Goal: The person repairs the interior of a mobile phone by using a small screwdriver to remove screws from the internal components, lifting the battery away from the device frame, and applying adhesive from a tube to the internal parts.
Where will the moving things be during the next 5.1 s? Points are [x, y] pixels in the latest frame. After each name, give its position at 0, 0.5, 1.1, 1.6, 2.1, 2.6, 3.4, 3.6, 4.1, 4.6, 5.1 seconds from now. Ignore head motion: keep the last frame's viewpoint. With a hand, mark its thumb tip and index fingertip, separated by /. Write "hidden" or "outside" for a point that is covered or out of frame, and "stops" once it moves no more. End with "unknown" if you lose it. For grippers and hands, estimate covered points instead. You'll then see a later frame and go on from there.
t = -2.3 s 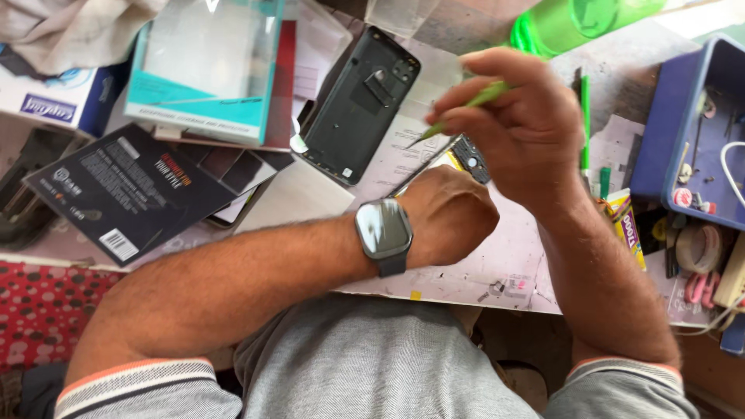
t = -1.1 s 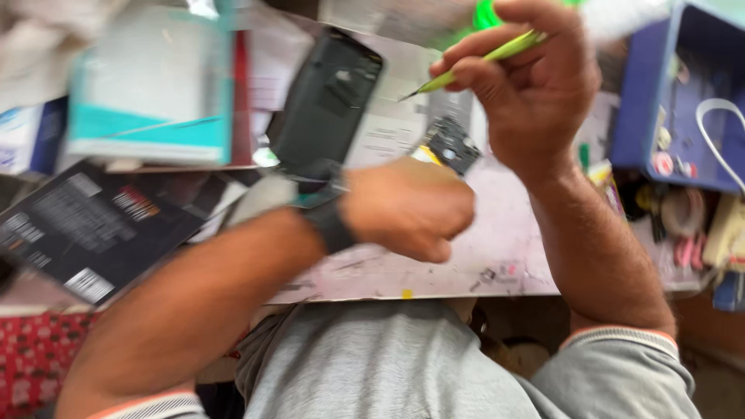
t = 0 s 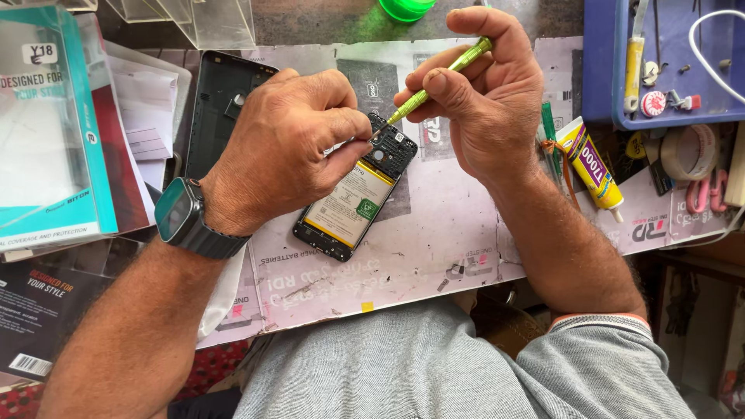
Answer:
small lime-green screwdriver: [433, 90] [450, 99] [444, 101] [447, 101] [479, 127] [494, 130] [448, 175] [445, 169] [454, 159] [459, 163] [446, 120]
left hand: [369, 151]/[365, 137] [367, 141]/[356, 142] [364, 142]/[352, 146] [364, 130]/[348, 140] [356, 166]/[357, 136] [356, 176]/[347, 143] [355, 179]/[341, 143] [354, 175]/[340, 143] [349, 175]/[347, 101] [354, 175]/[345, 102] [357, 176]/[339, 148]
right hand: [441, 77]/[455, 30] [453, 94]/[487, 38] [443, 100]/[481, 39] [435, 108]/[493, 50] [470, 130]/[525, 66] [491, 132]/[534, 82] [440, 183]/[460, 136] [435, 185]/[454, 132] [447, 174]/[479, 117] [452, 176]/[488, 117] [431, 132]/[478, 77]

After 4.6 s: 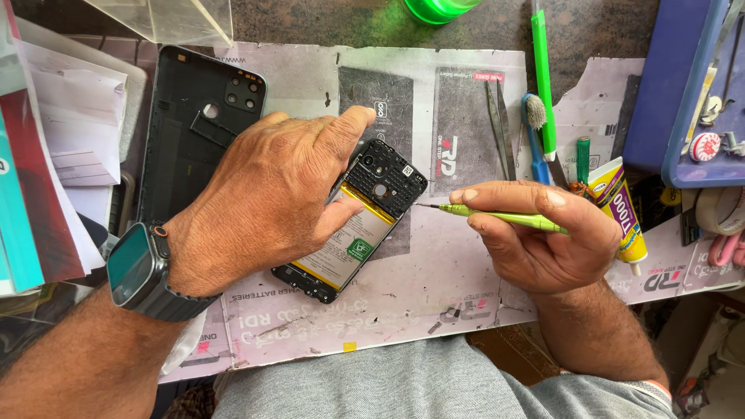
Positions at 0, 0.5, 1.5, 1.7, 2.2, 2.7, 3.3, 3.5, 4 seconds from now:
small lime-green screwdriver: [498, 216] [494, 172] [447, 161] [444, 160] [432, 154] [425, 149] stops
left hand: [365, 201]/[364, 115] [368, 202]/[351, 169] [371, 200]/[355, 166] [372, 200]/[354, 166] [370, 197]/[355, 164] [367, 198]/[353, 164] [370, 202]/[352, 168] stops
right hand: [483, 222]/[550, 178] [470, 177]/[552, 134] [424, 159]/[473, 133] [423, 157]/[472, 131] [404, 154]/[439, 121] [399, 156]/[425, 112] [410, 152]/[407, 121] [408, 159]/[410, 126] [411, 154]/[422, 104]

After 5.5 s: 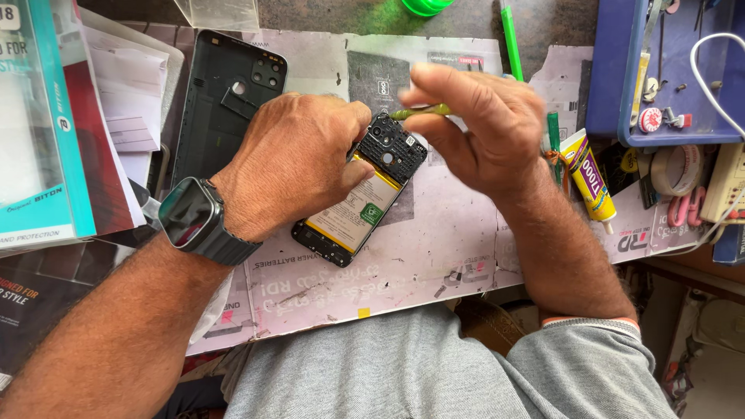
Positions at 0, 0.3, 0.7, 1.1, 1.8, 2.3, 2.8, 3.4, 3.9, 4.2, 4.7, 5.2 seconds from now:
small lime-green screwdriver: [424, 111] [426, 110] [425, 115] [431, 109] [450, 96] [482, 108] [483, 116] [486, 123] [483, 125] [475, 129] [482, 126] [498, 162]
left hand: [371, 171]/[353, 144] [374, 172]/[353, 145] [373, 172]/[352, 146] [371, 172]/[351, 146] [373, 174]/[350, 147] [387, 153]/[373, 123] [396, 154]/[392, 135] [399, 144]/[384, 145] [398, 143]/[382, 148] [383, 133]/[376, 141] [376, 148]/[373, 126] [370, 148]/[371, 145]
right hand: [405, 121]/[423, 72] [409, 113]/[428, 68] [408, 121]/[424, 75] [412, 112]/[429, 62] [443, 95]/[470, 38] [494, 100]/[539, 38] [495, 109]/[536, 52] [495, 121]/[545, 63] [488, 125]/[541, 60] [475, 133]/[533, 79] [495, 131]/[547, 74] [502, 169]/[559, 114]

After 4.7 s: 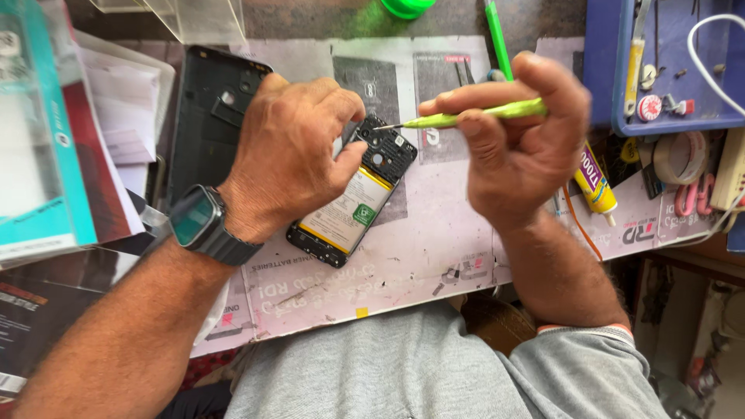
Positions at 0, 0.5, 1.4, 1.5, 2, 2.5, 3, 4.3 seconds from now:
small lime-green screwdriver: [461, 118] [480, 154] [452, 187] [450, 187] [445, 187] [432, 190] [418, 187] [442, 178]
left hand: [362, 144]/[357, 123] [356, 145]/[357, 142] [355, 147]/[352, 145] [356, 147]/[353, 144] [357, 147]/[355, 143] [356, 148]/[355, 143] [353, 143]/[351, 139] [362, 154]/[359, 144]
right hand: [475, 122]/[522, 61] [486, 161]/[538, 101] [440, 196]/[463, 153] [438, 195]/[462, 154] [435, 194]/[457, 159] [417, 204]/[443, 165] [413, 192]/[420, 164] [432, 179]/[428, 155]

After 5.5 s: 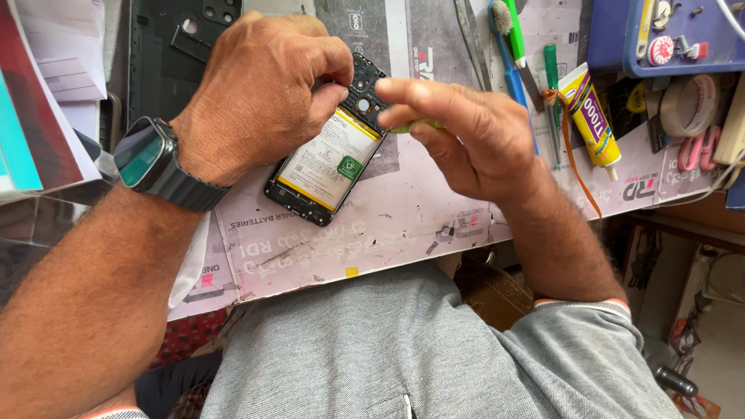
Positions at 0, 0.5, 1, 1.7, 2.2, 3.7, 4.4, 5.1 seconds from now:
small lime-green screwdriver: [417, 126] [427, 112] [440, 119] [450, 117] [438, 128] outside outside [417, 48]
left hand: [345, 89]/[338, 81] [348, 87]/[339, 83] [370, 129]/[374, 113] [374, 133]/[376, 112] [370, 129]/[374, 113] outside outside [354, 84]/[331, 64]
right hand: [406, 131]/[414, 96] [412, 124]/[435, 65] [419, 124]/[449, 70] [431, 123]/[471, 78] [412, 134]/[436, 94] outside outside [419, 55]/[464, 1]

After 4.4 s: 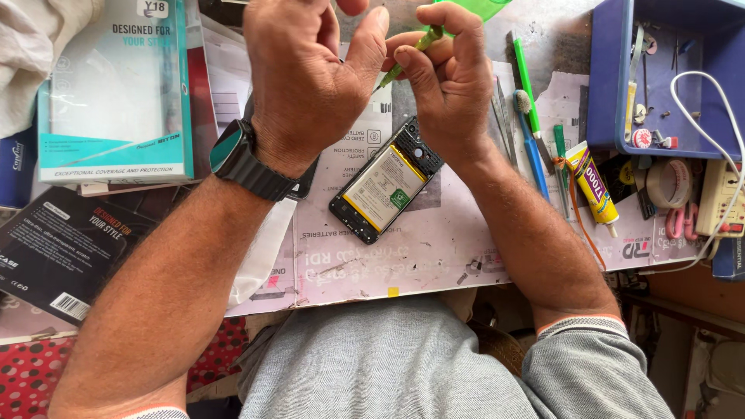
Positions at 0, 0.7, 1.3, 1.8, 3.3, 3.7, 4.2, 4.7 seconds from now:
small lime-green screwdriver: [410, 58] [464, 103] [511, 110] [504, 106] [517, 129] [527, 135] [489, 151] [485, 154]
left hand: [378, 11]/[359, 20] [407, 131]/[390, 116] [418, 120]/[409, 114] [430, 127]/[417, 121] [410, 148]/[406, 127] [398, 158]/[392, 138] [392, 167]/[390, 139] [392, 170]/[392, 136]
right hand: [405, 52]/[426, 23] [464, 108]/[498, 74] [525, 112]/[572, 76] [521, 106]/[562, 77] [527, 134]/[566, 101] [548, 131]/[572, 113] [494, 161]/[523, 135] [486, 168]/[517, 140]

